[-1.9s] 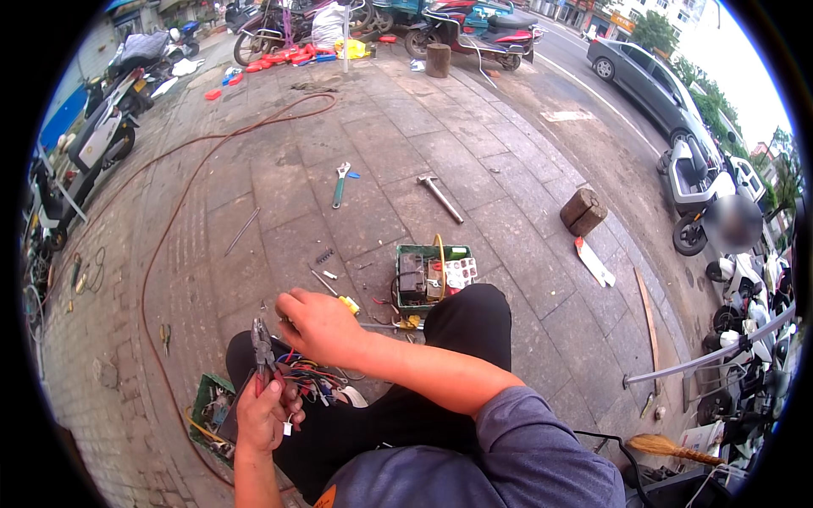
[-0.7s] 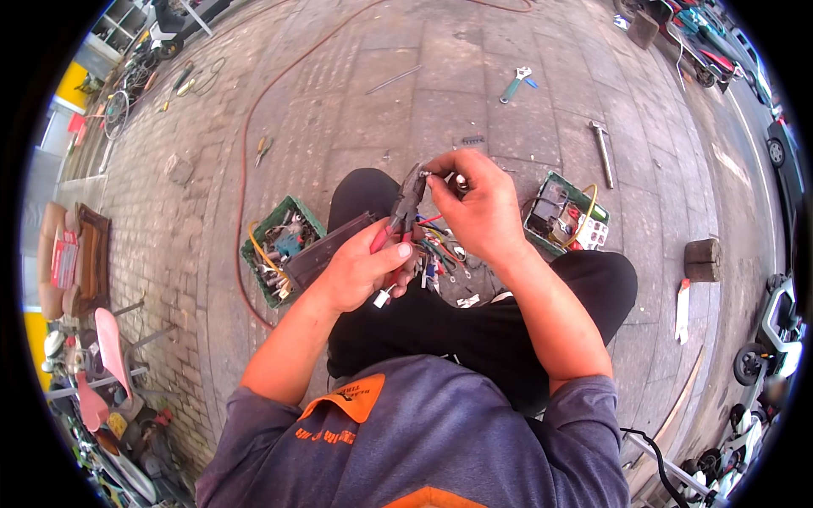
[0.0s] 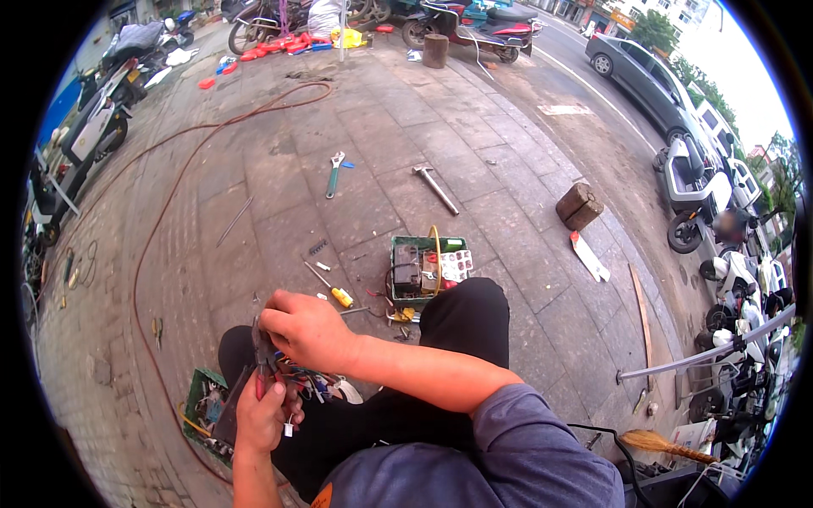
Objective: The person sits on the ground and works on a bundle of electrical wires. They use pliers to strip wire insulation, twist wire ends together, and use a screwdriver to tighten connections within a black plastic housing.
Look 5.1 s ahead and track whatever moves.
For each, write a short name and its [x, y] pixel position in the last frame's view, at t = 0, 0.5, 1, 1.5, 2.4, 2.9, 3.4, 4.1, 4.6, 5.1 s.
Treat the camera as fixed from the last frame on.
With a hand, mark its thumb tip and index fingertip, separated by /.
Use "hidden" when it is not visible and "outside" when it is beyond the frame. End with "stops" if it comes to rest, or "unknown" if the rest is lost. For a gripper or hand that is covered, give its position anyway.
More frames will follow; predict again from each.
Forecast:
right hand: [272, 332]/[272, 324] [267, 331]/[276, 320] [266, 331]/[275, 319] [268, 332]/[276, 322] [272, 325]/[289, 322] [272, 326]/[283, 319] [277, 324]/[271, 318] stops

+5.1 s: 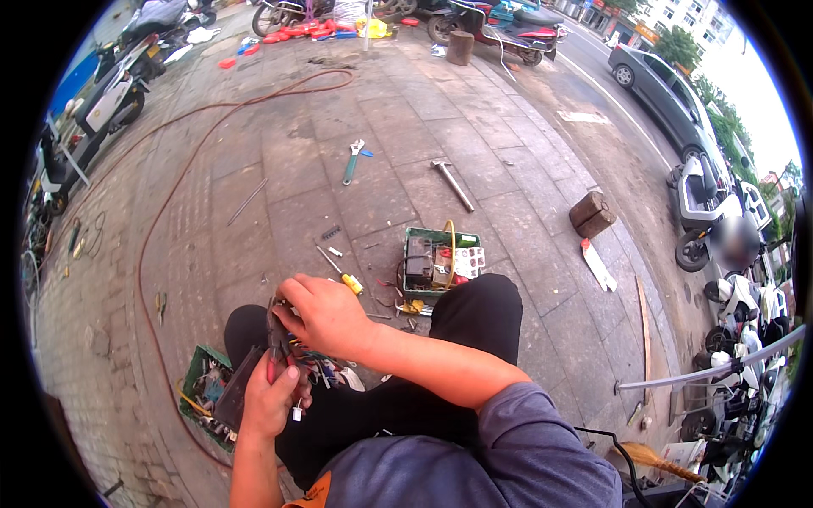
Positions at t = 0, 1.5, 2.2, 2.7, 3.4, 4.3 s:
red-handled pliers: [277, 340] [289, 342] [291, 339] [294, 340] [291, 347] [265, 334]
black controller box with colored wire bundle: [244, 385] [238, 391] [237, 391] [240, 391] [237, 393] [256, 356]
black-handled screwdriver: hidden [307, 305] [310, 302] [313, 299] [313, 304] [319, 289]
left hand: [294, 366]/[295, 355] [301, 374]/[307, 350] [301, 377]/[305, 345] [303, 375]/[306, 345] [300, 375]/[304, 349] [260, 326]/[274, 322]
right hand: [280, 311]/[289, 298] [288, 306]/[290, 299] [293, 302]/[293, 295] [295, 303]/[300, 293] [293, 306]/[294, 296] [303, 295]/[307, 280]

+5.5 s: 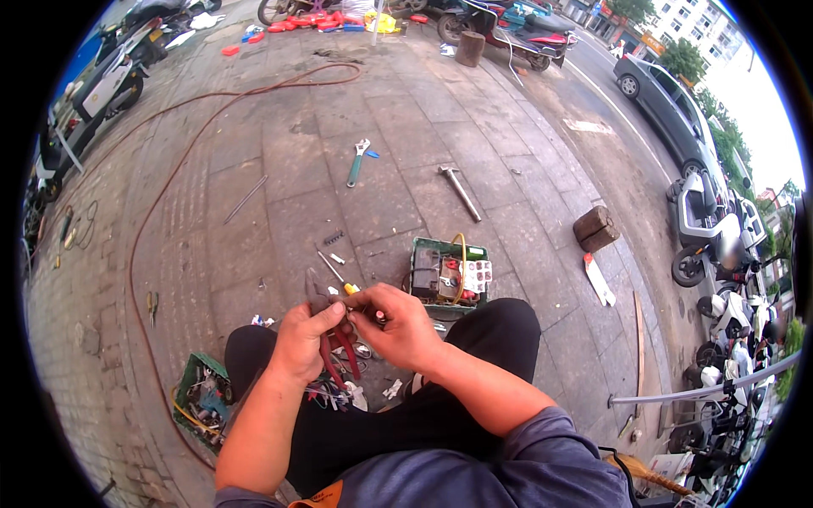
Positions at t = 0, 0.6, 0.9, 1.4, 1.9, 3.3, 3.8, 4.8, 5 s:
left hand: [341, 305]/[349, 309] [336, 308]/[343, 310] [335, 312]/[338, 310] [335, 315]/[333, 306] [337, 316]/[335, 304] [336, 313]/[342, 303] [335, 314]/[339, 307] [332, 314]/[331, 304] [331, 314]/[329, 304]

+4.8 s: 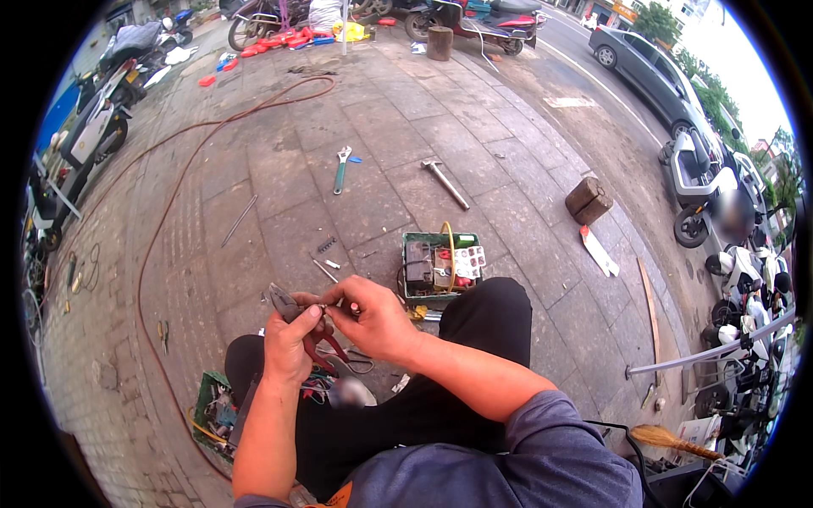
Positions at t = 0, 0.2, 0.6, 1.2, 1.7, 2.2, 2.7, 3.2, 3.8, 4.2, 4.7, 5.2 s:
red-handled pliers: [310, 330] [309, 331] [310, 333] [305, 330] [293, 321] [259, 309] [213, 315] [216, 418] [195, 392] [257, 359] [280, 355] [256, 342]
black controller box with colored wire bundle: [250, 396] [250, 396] [250, 396] [250, 396] [250, 396] [293, 378] [271, 411] [252, 434] [254, 429] [268, 433] [282, 423] [280, 418]
black-handled screwdriver: [352, 309] [351, 307] [347, 306] [436, 255] hidden hidden hidden [357, 373] [359, 375] [364, 373] [369, 361] [354, 329]
left hand: [316, 308]/[316, 300] [316, 309]/[314, 300] [320, 309]/[319, 302] [312, 306]/[311, 299] [288, 291]/[292, 294] [230, 285]/[235, 281] [179, 280]/[188, 281] [204, 399]/[206, 401] [187, 371]/[190, 372] [269, 359]/[261, 347] [292, 359]/[285, 337] [274, 341]/[262, 330]
right hand: [331, 309]/[331, 300] [329, 310]/[331, 300] [330, 306]/[338, 299] [496, 189]/[460, 215] [323, 331]/[328, 322] [317, 387]/[313, 345] [308, 370]/[305, 363] [314, 372]/[311, 360] [320, 366]/[312, 351] [320, 344]/[311, 345] [328, 336]/[314, 326] [340, 339]/[333, 334]

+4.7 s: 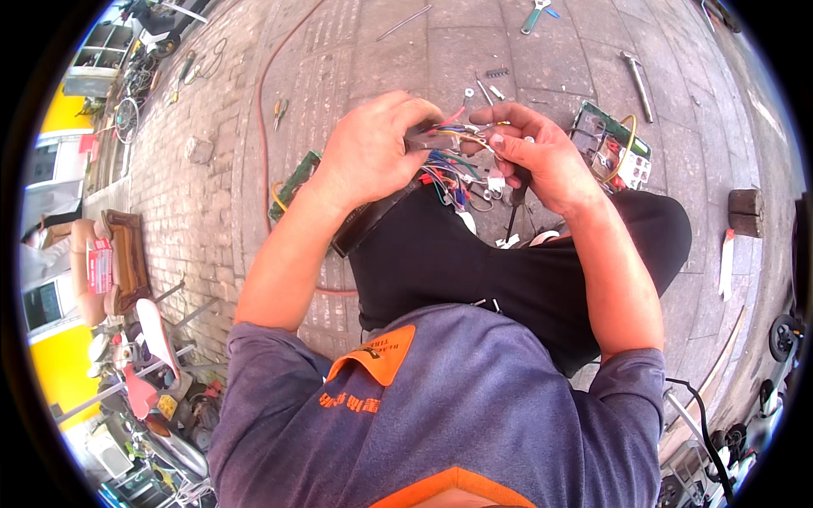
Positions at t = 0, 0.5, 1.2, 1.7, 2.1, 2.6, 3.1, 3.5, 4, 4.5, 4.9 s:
red-handled pliers: [417, 135] [393, 112] [395, 122] [399, 124] [402, 123] [404, 121] [399, 124] [398, 125] [407, 143] [408, 142] [369, 124]
black controller box with colored wire bundle: [385, 203] [381, 202] [381, 204] [393, 181] [390, 178] [406, 170] [387, 183] [385, 187] [388, 194] [378, 197] [367, 201]
black-handled screwdriver: [520, 188] [513, 149] hidden hidden hidden hidden [530, 187] [521, 181] [518, 181] stops
left hand: [429, 146]/[433, 116] [417, 117]/[407, 102] [401, 131]/[400, 107] [403, 129]/[402, 102] [406, 132]/[402, 107] [410, 129]/[399, 100] [405, 129]/[393, 99] [404, 129]/[396, 95] [411, 146]/[412, 125] [413, 150]/[405, 127] [391, 123]/[380, 113]
right hand: [490, 134]/[474, 119] [492, 152]/[486, 144] [450, 200]/[446, 177] [474, 188]/[482, 183] [490, 158]/[487, 151] [483, 162]/[486, 156] [497, 130]/[488, 137] [506, 114]/[492, 120] [504, 114]/[492, 124] [506, 108]/[495, 118] [488, 112]/[483, 121]

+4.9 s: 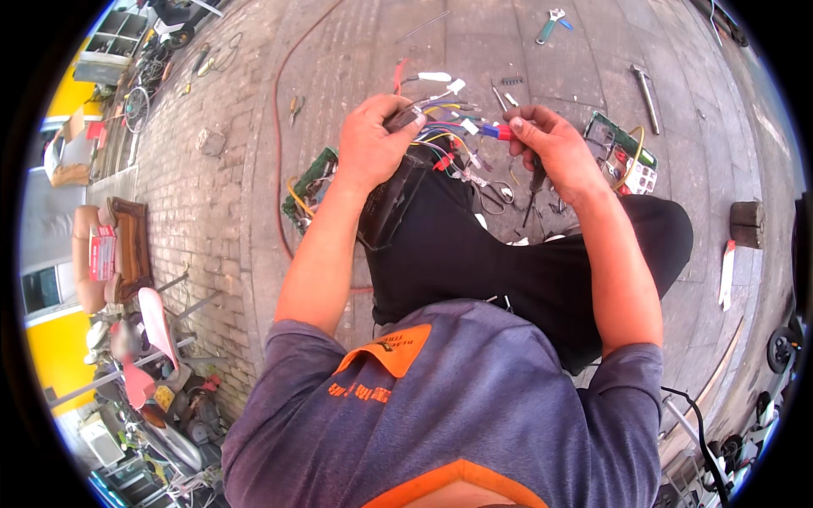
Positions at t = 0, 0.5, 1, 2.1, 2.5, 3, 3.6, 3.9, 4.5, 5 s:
red-handled pliers: [399, 121] [391, 121] [391, 122] [392, 121] [388, 129] [407, 144] [447, 154] [465, 151] [423, 102] [426, 105]
black controller box with colored wire bundle: [396, 193] [395, 194] [395, 196] [401, 191] [401, 192] [402, 194] [398, 215] [397, 217] [397, 197] [397, 196]
black-handled screwdriver: [536, 178] [500, 185] hidden [545, 161] [554, 164] [551, 164] [539, 169] [538, 173] [554, 184] [534, 125]
left hand: [420, 122]/[409, 111] [415, 117]/[406, 112] [415, 116]/[406, 111] [418, 113]/[411, 108] [415, 112]/[407, 102] [423, 122]/[423, 112] [467, 155]/[470, 119] [472, 163]/[481, 128] [451, 115]/[441, 97] [448, 118]/[441, 102]
right hand: [513, 117]/[507, 125] [480, 200]/[485, 196] [471, 164]/[472, 159] [552, 97]/[538, 110] [553, 103]/[545, 119] [551, 108]/[541, 121] [543, 114]/[531, 127] [548, 109]/[535, 120] [530, 130]/[525, 131] [493, 118]/[498, 91]

